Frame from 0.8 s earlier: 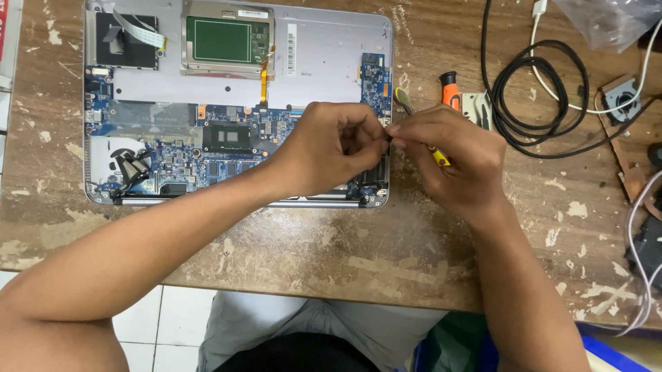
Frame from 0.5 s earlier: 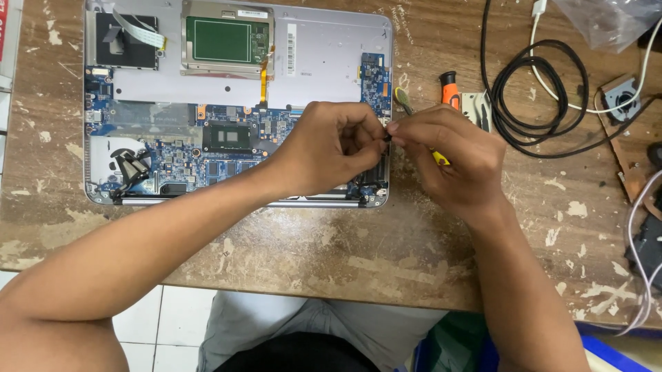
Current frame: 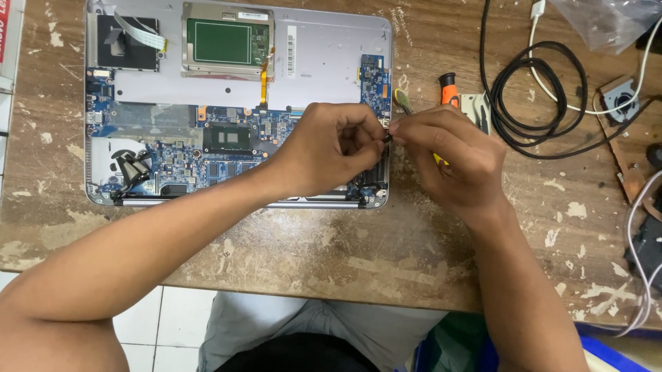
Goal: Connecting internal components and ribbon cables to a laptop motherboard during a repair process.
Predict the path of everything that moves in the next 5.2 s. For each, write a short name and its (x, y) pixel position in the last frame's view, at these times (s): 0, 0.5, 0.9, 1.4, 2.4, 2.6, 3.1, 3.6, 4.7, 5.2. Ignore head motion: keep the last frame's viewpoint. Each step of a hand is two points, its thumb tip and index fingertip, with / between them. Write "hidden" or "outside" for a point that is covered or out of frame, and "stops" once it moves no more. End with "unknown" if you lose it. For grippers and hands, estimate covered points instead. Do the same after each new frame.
right hand: (405, 123)/(389, 135) (405, 128)/(388, 137) (404, 124)/(392, 137) (402, 128)/(392, 140) (398, 144)/(391, 141) stops

